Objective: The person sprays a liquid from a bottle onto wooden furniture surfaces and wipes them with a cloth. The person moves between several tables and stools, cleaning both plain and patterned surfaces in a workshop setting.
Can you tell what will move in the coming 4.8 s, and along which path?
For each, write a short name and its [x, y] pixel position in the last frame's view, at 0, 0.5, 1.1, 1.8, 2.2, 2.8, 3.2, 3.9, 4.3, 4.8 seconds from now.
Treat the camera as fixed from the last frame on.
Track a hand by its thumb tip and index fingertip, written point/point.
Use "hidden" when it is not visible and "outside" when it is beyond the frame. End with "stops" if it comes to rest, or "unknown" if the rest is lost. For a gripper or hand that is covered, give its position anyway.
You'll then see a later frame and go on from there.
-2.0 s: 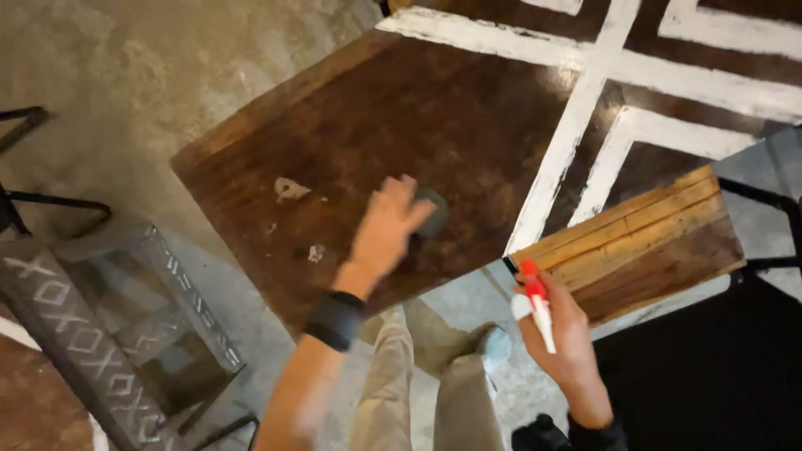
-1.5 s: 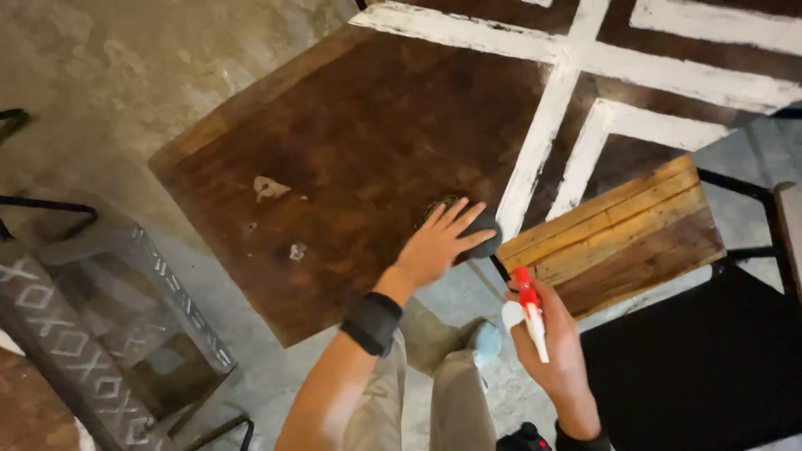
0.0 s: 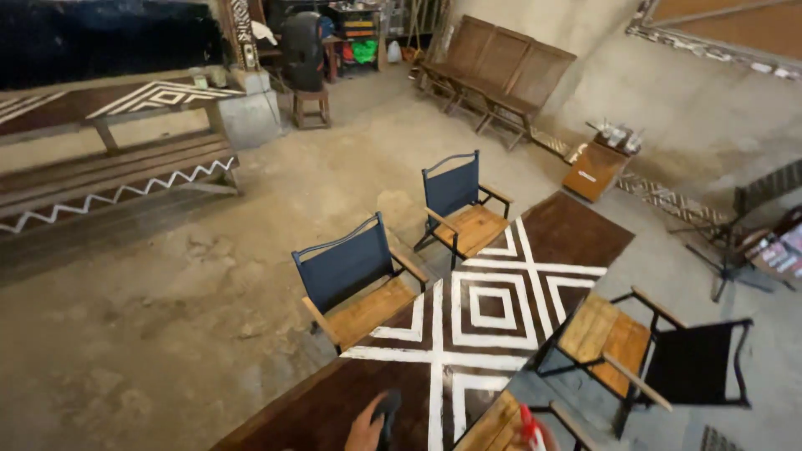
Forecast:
dark gray cloth: [388, 413] [428, 380] [506, 397] outside outside outside outside outside outside outside
left hand: [385, 418]/[392, 394] [426, 380]/[434, 357] [502, 396]/[515, 371] outside/[583, 435] outside outside outside outside outside outside

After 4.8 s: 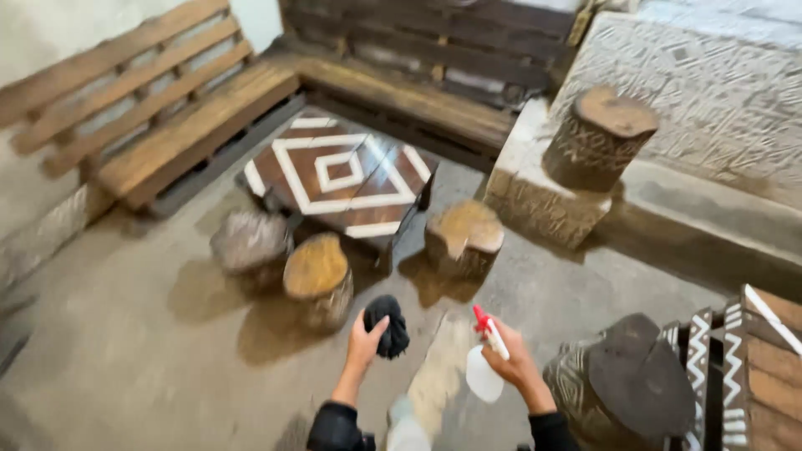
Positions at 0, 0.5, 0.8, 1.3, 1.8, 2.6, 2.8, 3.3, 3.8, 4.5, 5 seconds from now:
dark gray cloth: [387, 326] [437, 253] [466, 220] [551, 171] [579, 126] [565, 152] [584, 175] [743, 244] outside outside outside
white spray bottle with red nozzle: [486, 360] [522, 293] [557, 247] [638, 184] [654, 137] [623, 99] [631, 119] [717, 168] [760, 184] [785, 205] outside
left hand: [387, 327]/[380, 315] [438, 250]/[436, 241] [469, 214]/[464, 207] [553, 163]/[549, 158] [580, 122]/[576, 119] [567, 148]/[553, 152] [587, 171]/[575, 183] [742, 238]/[747, 257] outside outside outside
right hand: [488, 356]/[481, 328] [524, 282]/[526, 258] [563, 242]/[561, 220] [638, 178]/[635, 159] [654, 136]/[654, 123] [623, 104]/[613, 94] [630, 119]/[620, 113] [714, 168]/[717, 171] [761, 186]/[772, 194] [787, 206]/[795, 217] outside

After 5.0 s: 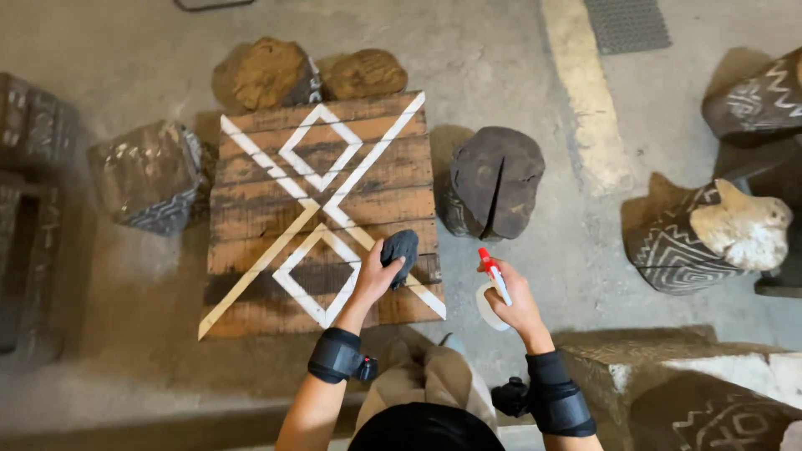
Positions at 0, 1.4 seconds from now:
dark gray cloth: [400, 254] [320, 263]
white spray bottle with red nozzle: [493, 294] [389, 330]
left hand: [401, 256]/[390, 239] [322, 273]/[327, 250]
right hand: [493, 289]/[482, 264] [385, 340]/[392, 315]

